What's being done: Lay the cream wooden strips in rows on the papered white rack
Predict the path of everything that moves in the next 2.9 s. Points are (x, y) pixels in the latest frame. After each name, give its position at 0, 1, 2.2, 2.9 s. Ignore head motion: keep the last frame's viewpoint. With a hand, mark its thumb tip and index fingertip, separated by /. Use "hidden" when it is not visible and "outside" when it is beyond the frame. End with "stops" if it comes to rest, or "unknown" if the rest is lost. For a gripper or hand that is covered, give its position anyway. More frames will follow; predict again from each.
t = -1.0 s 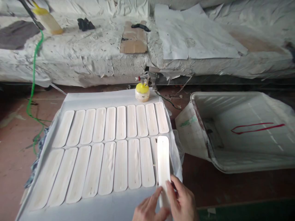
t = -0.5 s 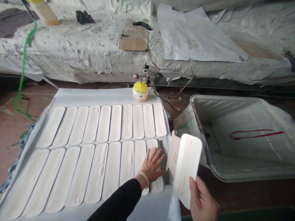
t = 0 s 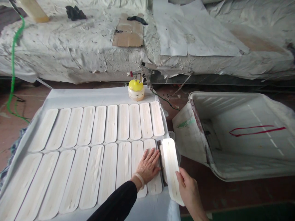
cream wooden strip: (177, 169) (166, 164) (166, 157) (166, 157)
spray gun with yellow-lidded cup: (136, 87) (136, 87) (136, 87) (133, 92)
left hand: (161, 168)/(161, 153) (161, 165)/(161, 152) (158, 165)/(159, 152) (157, 163)/(155, 148)

